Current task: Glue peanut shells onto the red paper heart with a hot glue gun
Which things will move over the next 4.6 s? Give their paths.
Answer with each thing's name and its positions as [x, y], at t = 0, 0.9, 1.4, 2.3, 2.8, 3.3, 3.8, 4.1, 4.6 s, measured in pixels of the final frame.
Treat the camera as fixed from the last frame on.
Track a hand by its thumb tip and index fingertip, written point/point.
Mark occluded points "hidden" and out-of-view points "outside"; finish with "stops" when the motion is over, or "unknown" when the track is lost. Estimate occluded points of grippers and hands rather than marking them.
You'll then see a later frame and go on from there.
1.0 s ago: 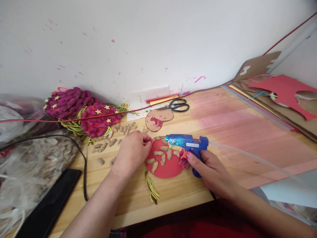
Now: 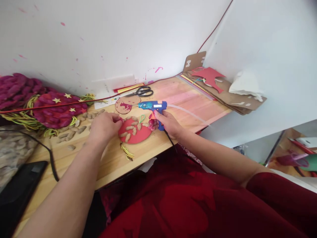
peanut shell: [122, 120] [120, 120] [119, 122] [112, 118] [109, 114] [120, 119] [120, 121] [119, 121] [117, 122]
left hand: [120, 122]/[121, 123] [120, 122]/[122, 123] [119, 124]/[123, 123] [114, 118]/[117, 116] [112, 115]/[114, 119] [119, 122]/[123, 120] [120, 122]/[123, 124] [120, 121]/[124, 123] [70, 141]/[76, 142]
right hand: [151, 110]/[151, 118] [150, 113]/[151, 119] [148, 113]/[151, 119] [148, 114]/[151, 119] [150, 113]/[151, 118] [147, 116]/[150, 123] stops

